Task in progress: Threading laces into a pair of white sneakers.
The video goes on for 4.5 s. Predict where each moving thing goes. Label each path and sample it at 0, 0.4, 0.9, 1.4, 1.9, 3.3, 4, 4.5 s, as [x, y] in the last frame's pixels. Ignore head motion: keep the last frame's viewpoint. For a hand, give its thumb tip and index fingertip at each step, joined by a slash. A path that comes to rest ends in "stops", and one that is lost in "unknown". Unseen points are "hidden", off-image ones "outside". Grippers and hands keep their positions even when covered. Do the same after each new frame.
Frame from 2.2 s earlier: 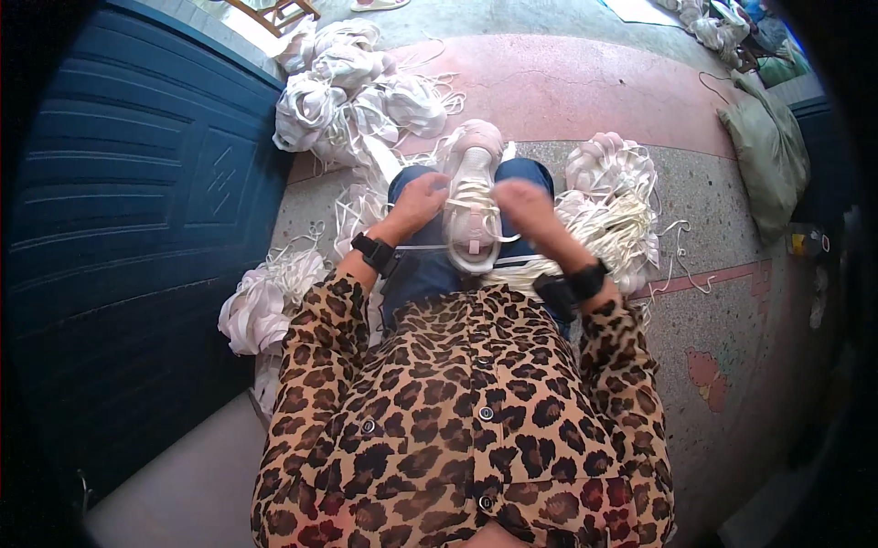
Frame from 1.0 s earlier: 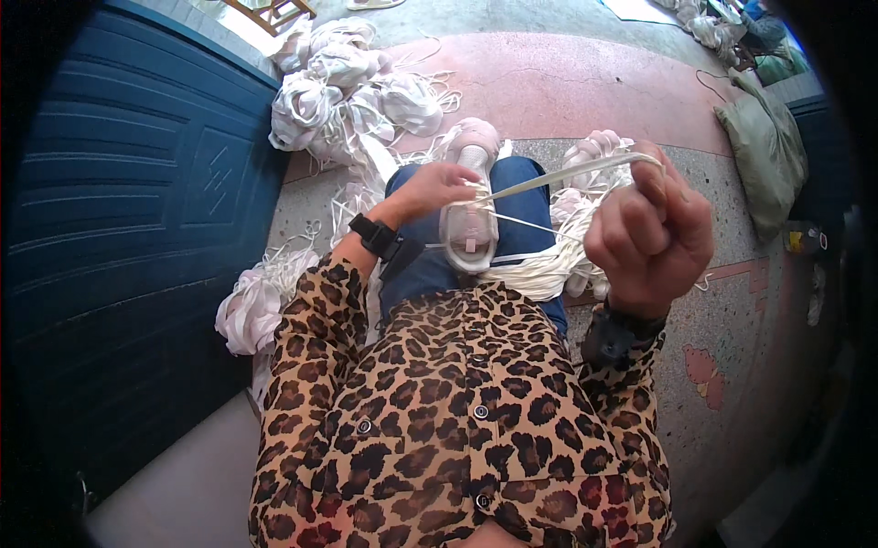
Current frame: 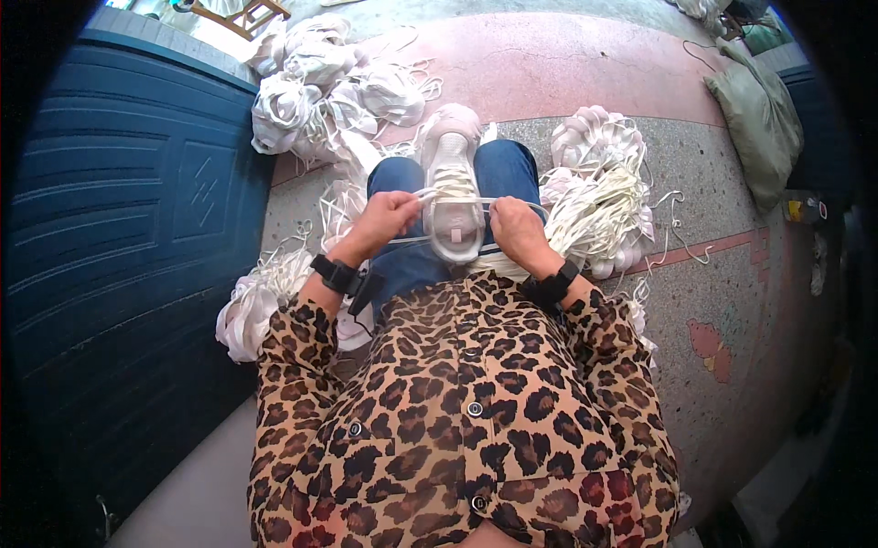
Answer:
white and pink sneaker upper: [454, 204] [454, 204] [449, 206] [448, 205] [451, 189] [398, 230] stops
white shoelace: [456, 195] [450, 194] [448, 193] [447, 190] [451, 185] [406, 217] stops
white and pink sneaker upper: hidden hidden hidden hidden hidden hidden [352, 283] [300, 222]
left hand: [417, 203]/[422, 210] [412, 213]/[412, 213] [413, 211]/[414, 213] [429, 211]/[425, 212] [442, 221]/[439, 218] [349, 243]/[349, 247] [390, 305]/[363, 283] [273, 206]/[269, 188]
right hand: [493, 211]/[498, 215] [488, 212]/[488, 212] [483, 213]/[483, 211] [472, 213]/[481, 211] [468, 222]/[472, 220] [537, 178]/[534, 175] [521, 186]/[520, 180] [433, 191]/[424, 181]

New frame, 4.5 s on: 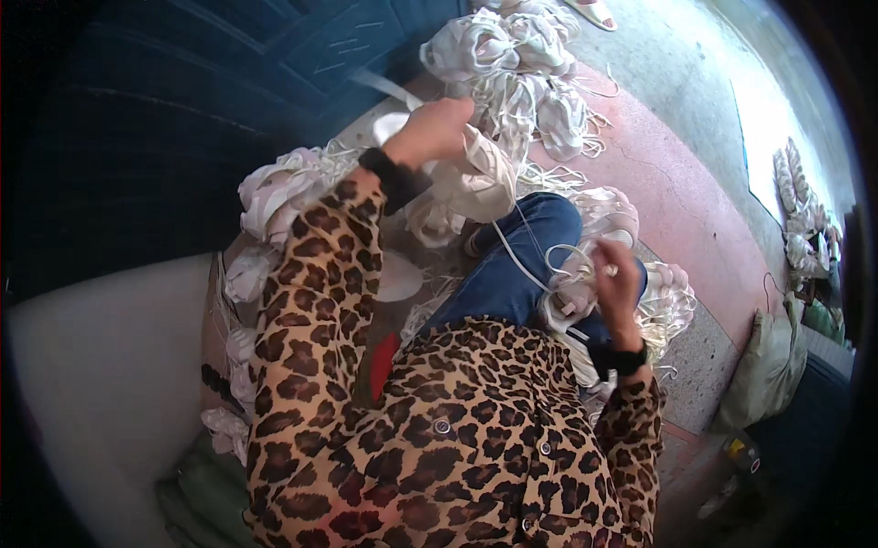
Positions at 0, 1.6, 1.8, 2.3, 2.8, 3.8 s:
white and pink sneaker upper: [469, 171] [535, 185] [556, 201] [557, 208] [564, 211] [565, 215]
white shoelace: [483, 158] [542, 183] [529, 182] [518, 186] [506, 167] [467, 114]
left hand: [459, 134]/[466, 115] [556, 151]/[548, 134] [479, 215]/[484, 214] [480, 206]/[470, 198] [457, 166]/[457, 170] [394, 16]/[373, 30]
right hand: [595, 259]/[597, 246] [487, 222]/[513, 228] [554, 204]/[548, 215] [551, 216]/[546, 218] [558, 224]/[551, 220] [547, 226]/[541, 219]

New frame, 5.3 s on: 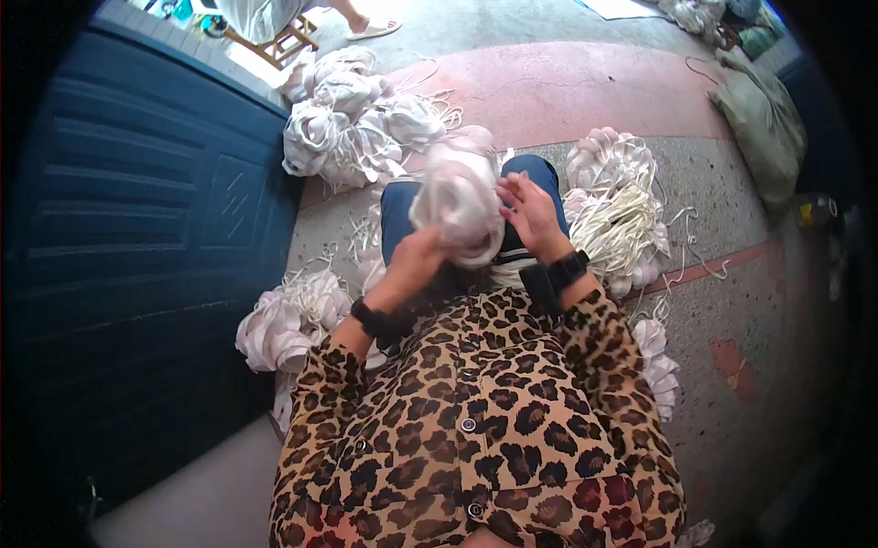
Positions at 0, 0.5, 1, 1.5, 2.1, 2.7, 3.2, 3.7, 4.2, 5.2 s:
white and pink sneaker upper: [458, 205] [460, 210] [458, 216] [469, 224] [472, 227] stops
white shoelace: [442, 203] [442, 177] [442, 186] [454, 196] [455, 198] [466, 198] [470, 202] stops
left hand: [453, 252]/[456, 236] [450, 277]/[457, 269] [441, 254]/[431, 241] [435, 242]/[435, 236] [431, 199]/[425, 204] [191, 213]/[182, 190] [172, 236]/[180, 237] [327, 192]/[328, 198] [458, 209]/[458, 214] [456, 215]/[444, 217]
right hand: [518, 179]/[503, 183] [503, 231]/[484, 242] [484, 243]/[497, 220] [488, 239]/[494, 224] [478, 203]/[473, 206] [658, 205]/[653, 200] [758, 301]/[755, 293] [579, 217]/[569, 209] [493, 205]/[491, 202] [485, 223]/[494, 216]

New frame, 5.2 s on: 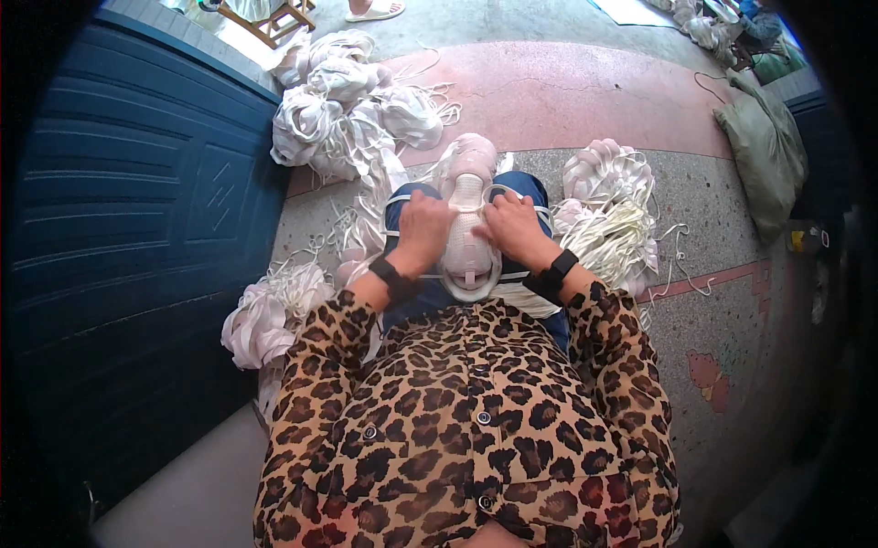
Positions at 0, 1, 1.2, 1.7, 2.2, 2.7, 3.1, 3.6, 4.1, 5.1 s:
white shoelace: [468, 210] [491, 204] [504, 184] [506, 179] [504, 179] [499, 183] [503, 181] [504, 178] [493, 190] [587, 163]
left hand: [456, 218]/[444, 219] [436, 202]/[446, 189] [445, 205]/[449, 199] [447, 199]/[450, 192] [451, 219]/[458, 203] [459, 214]/[456, 211] [474, 227]/[475, 221] [451, 188]/[452, 192] [435, 202]/[442, 190] [462, 195]/[462, 193]
right hand: [483, 228]/[493, 222] [450, 274]/[442, 270] [459, 237]/[463, 233] [469, 220]/[474, 218] [465, 222]/[472, 220] [501, 205]/[497, 207] [491, 207]/[488, 203] [454, 196]/[451, 190] [454, 236]/[453, 238] unknown

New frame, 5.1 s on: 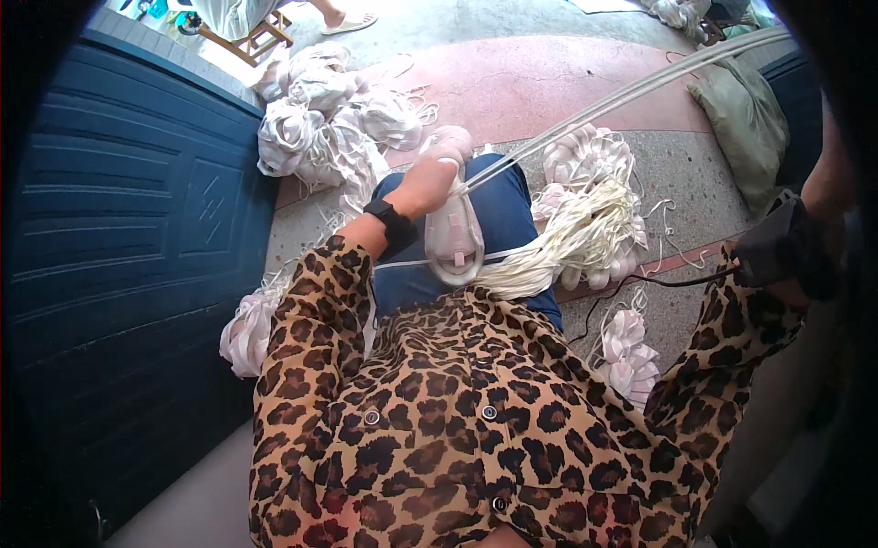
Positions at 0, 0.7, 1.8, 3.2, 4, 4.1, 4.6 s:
white shoelace: [562, 130] [558, 112] [548, 134] [453, 193] stops
left hand: [445, 181]/[445, 180] [465, 183]/[462, 180] [462, 169]/[464, 168] [423, 212]/[426, 206] [428, 216]/[429, 215] [431, 213]/[431, 209] [432, 216]/[428, 216]

